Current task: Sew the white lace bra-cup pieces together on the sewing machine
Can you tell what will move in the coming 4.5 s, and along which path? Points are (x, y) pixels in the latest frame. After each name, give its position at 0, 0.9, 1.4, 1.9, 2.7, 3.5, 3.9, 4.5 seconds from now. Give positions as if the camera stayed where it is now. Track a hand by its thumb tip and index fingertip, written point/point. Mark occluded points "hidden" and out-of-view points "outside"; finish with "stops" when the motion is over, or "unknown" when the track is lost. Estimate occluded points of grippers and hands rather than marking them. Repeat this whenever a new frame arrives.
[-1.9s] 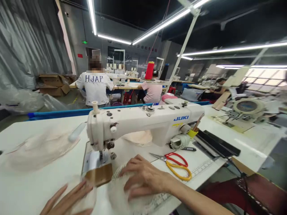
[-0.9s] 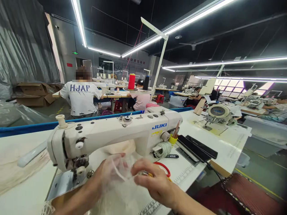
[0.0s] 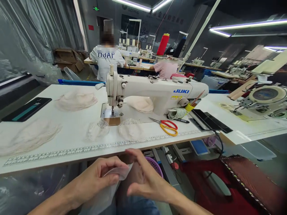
sheer mesh cup lining: (110, 188) (99, 184) (133, 132) (150, 125) stops
left hand: (123, 177)/(128, 170) (96, 175)/(97, 182) unknown
right hand: (129, 196)/(127, 157) (111, 177)/(112, 179) (139, 119)/(138, 119) (164, 118)/(164, 119) (145, 109)/(145, 109) (148, 109)/(147, 111) (147, 108)/(146, 110) (147, 112)/(146, 110)

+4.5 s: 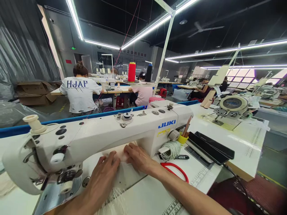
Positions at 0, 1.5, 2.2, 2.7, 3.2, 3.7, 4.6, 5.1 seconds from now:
right hand: (128, 159)/(126, 156) (126, 154)/(126, 156) (119, 155)/(119, 149) (121, 151)/(121, 153) (121, 150)/(121, 154) (160, 175)/(151, 181) unknown

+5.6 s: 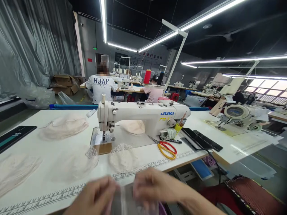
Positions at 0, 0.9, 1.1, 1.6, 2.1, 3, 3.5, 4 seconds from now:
sheer mesh cup lining: (126, 200) (97, 171) (92, 170) (84, 162) (89, 171) (103, 155) stops
white lace cup piece: (82, 162) (82, 162) (82, 162) (97, 167) (98, 182) (105, 160) (105, 157) (105, 155)
left hand: (119, 169)/(118, 181) (74, 173)/(80, 175) (84, 159)/(87, 165) (82, 145)/(82, 150) (82, 160)/(82, 161) (101, 145)/(97, 145) (98, 142)/(96, 146) (102, 140)/(104, 142)
right hand: (135, 191)/(138, 196) (123, 157)/(119, 151) (99, 160)/(100, 153) (98, 150)/(99, 152) (103, 157)/(103, 158) (110, 142)/(111, 143) (112, 140)/(111, 142) (108, 145)/(109, 143)

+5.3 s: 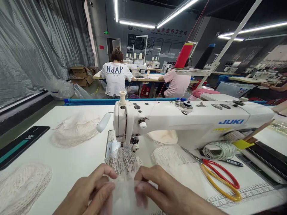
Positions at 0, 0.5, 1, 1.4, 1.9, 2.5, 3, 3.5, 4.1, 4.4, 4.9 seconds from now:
sheer mesh cup lining: (124, 197) (121, 175) (122, 184) (122, 184) (122, 182) (123, 172) (123, 175) stops
white lace cup piece: (122, 164) (121, 164) (121, 171) (122, 173) (122, 173) (123, 166) (123, 166) (121, 160) stops
left hand: (118, 179)/(114, 191) (118, 147)/(114, 154) (116, 160)/(114, 169) (114, 164)/(115, 167) (116, 160)/(123, 164) (122, 152)/(125, 149) (122, 157)/(124, 160) (114, 169)/(125, 169) (121, 172)/(125, 175) (119, 176)/(125, 175) (119, 176)/(125, 175)
right hand: (138, 185)/(139, 197) (136, 163)/(126, 164) (134, 166)/(127, 174) (133, 166)/(125, 167) (132, 168)/(127, 169) (132, 156)/(131, 157) (127, 168)/(132, 164) (127, 177)/(131, 178) (133, 178)/(137, 185) (132, 179)/(135, 185) (132, 180)/(131, 185)

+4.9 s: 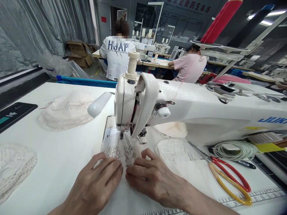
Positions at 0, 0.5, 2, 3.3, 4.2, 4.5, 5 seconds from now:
sheer mesh cup lining: (123, 167) (123, 164) (122, 147) (93, 193) hidden hidden hidden
white lace cup piece: (121, 153) (120, 150) (119, 141) (98, 179) hidden hidden hidden
left hand: (117, 170)/(123, 169) (122, 172)/(126, 168) (116, 149)/(122, 154) (102, 166)/(106, 159) unknown
right hand: (133, 176)/(131, 180) (125, 193)/(130, 165) (126, 167)/(128, 152) (115, 173)/(116, 168) unknown

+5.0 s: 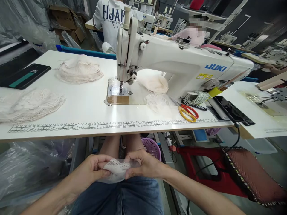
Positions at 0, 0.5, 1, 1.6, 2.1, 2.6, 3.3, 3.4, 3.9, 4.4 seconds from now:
sheer mesh cup lining: (118, 172) (123, 167) (121, 167) (117, 166) (122, 168) (122, 169) (123, 166) (122, 166) (118, 169) (120, 163)
white lace cup piece: (117, 168) (120, 166) (119, 166) (117, 163) (122, 167) (123, 169) (120, 164) (120, 164) (118, 167) (117, 163)
left hand: (118, 175)/(122, 165) (120, 170)/(119, 168) (121, 170)/(121, 167) (117, 159)/(117, 167) (122, 166)/(119, 169) (122, 163)/(120, 165) (119, 171)/(120, 161) (119, 173)/(120, 162) (120, 164)/(120, 169) (123, 165)/(124, 163)
right hand: (125, 181)/(126, 171) (127, 171)/(131, 170) (124, 166)/(128, 170) (125, 169)/(126, 168) (130, 167)/(128, 167) (138, 173)/(133, 168) (128, 169)/(133, 165) (127, 169)/(133, 165) (126, 169)/(130, 164) (123, 165)/(128, 164)

